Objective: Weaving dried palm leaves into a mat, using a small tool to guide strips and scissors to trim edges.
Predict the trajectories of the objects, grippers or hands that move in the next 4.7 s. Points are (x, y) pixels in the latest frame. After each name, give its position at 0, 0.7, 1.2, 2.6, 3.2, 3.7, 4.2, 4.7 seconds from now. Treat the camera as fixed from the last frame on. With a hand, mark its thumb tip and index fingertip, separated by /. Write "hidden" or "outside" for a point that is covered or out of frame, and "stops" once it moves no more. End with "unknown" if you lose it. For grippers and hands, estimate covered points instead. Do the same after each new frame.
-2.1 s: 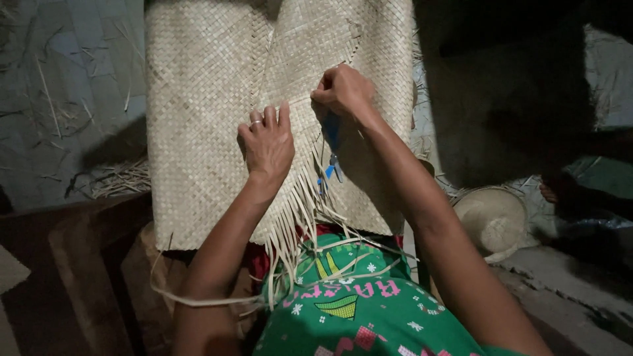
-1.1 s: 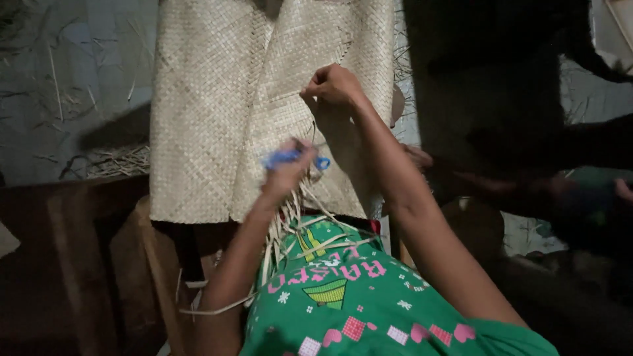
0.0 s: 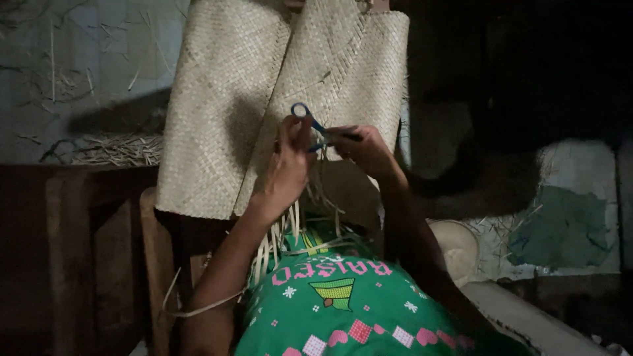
blue-handled scissors: (319, 133) (322, 148) (292, 121) (305, 117) (308, 115) (306, 115) stops
left hand: (316, 148)/(311, 119) (318, 167)/(306, 124) (288, 140)/(291, 112) (296, 136)/(303, 143) (296, 125)/(312, 137) (300, 131)/(308, 132) (302, 132)/(298, 116) (304, 136)/(312, 137)
right hand: (332, 140)/(327, 132) (328, 126)/(327, 127) (307, 39)/(288, 39) (327, 90)/(324, 87) (327, 83)/(330, 81) (327, 82)/(331, 88) (321, 85)/(325, 84) (323, 84)/(322, 84)

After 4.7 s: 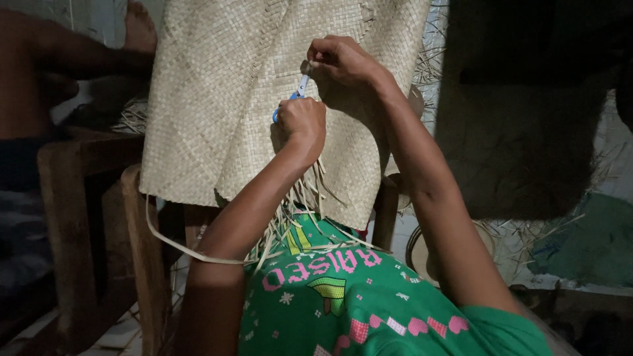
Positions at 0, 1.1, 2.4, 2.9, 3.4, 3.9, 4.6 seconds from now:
blue-handled scissors: (298, 95) (304, 94) (300, 112) (309, 92) (309, 92) (316, 93) (316, 94)
left hand: (297, 120)/(307, 121) (300, 118)/(310, 122) (306, 127)/(313, 128) (311, 104)/(322, 113) (310, 113)/(320, 119) (317, 107)/(326, 113) (318, 110)/(325, 116)
right hand: (314, 65)/(312, 65) (313, 66)/(314, 68) (313, 60)/(314, 63) (315, 59)/(315, 62) (316, 56)/(318, 59) (326, 56)/(324, 56) (334, 45)/(332, 45)

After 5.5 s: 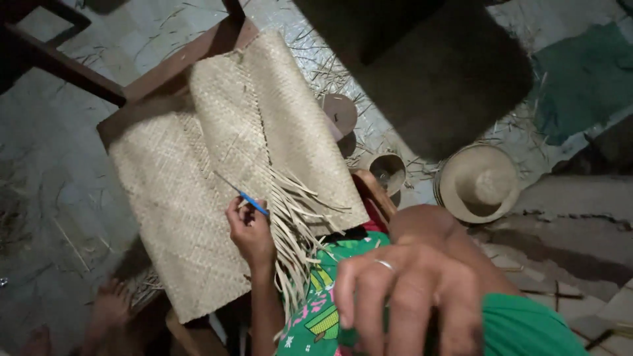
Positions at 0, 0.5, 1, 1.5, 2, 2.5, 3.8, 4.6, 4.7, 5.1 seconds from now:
blue-handled scissors: (244, 196) (252, 200) (231, 213) (158, 252) (83, 178) hidden (254, 229) (264, 247) (276, 253) (255, 218)
woven palm leaf mat: (235, 176) (235, 176) (235, 176) (270, 153) (243, 162) (224, 162) (169, 157) (155, 174) (157, 173) (169, 164)
left hand: (261, 204)/(240, 198) (267, 210)/(247, 201) (254, 217)/(233, 202) (187, 245)/(160, 252) (110, 199)/(78, 193) (70, 86)/(36, 58) (272, 231)/(253, 214) (262, 265)/(238, 252) (282, 267)/(247, 249) (276, 218)/(252, 208)
right hand: outside outside (298, 108)/(294, 96) (345, 87)/(355, 92) (309, 159)/(320, 165) (264, 235)/(259, 224) (312, 119)/(317, 128) (300, 130)/(305, 135) (299, 133)/(295, 126) (305, 182)/(301, 138)

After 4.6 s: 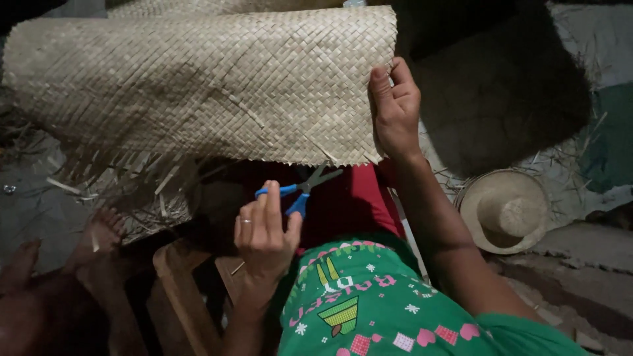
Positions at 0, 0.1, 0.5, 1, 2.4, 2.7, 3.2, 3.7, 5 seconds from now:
blue-handled scissors: (301, 189) (312, 198) (296, 161) (296, 180) (299, 166) (302, 160) (321, 172) (327, 178) (334, 186)
woven palm leaf mat: (208, 89) (209, 88) (214, 87) (232, 74) (228, 75) (222, 70) (229, 82) (231, 92) (240, 119)
left hand: (294, 207)/(274, 186) (313, 215)/(284, 186) (317, 166)/(295, 150) (306, 194)/(274, 169) (278, 193)/(269, 162) (286, 189)/(273, 159) (307, 200)/(295, 167) (316, 205)/(302, 171) (305, 204)/(309, 180)
right hand: (377, 70)/(377, 80) (376, 73)/(370, 67) (362, 131)/(368, 86) (350, 125)/(346, 118) (345, 133)/(344, 117) (342, 133)/(369, 98) (344, 162)/(357, 141) (347, 151)/(352, 155) (367, 168)/(369, 166)

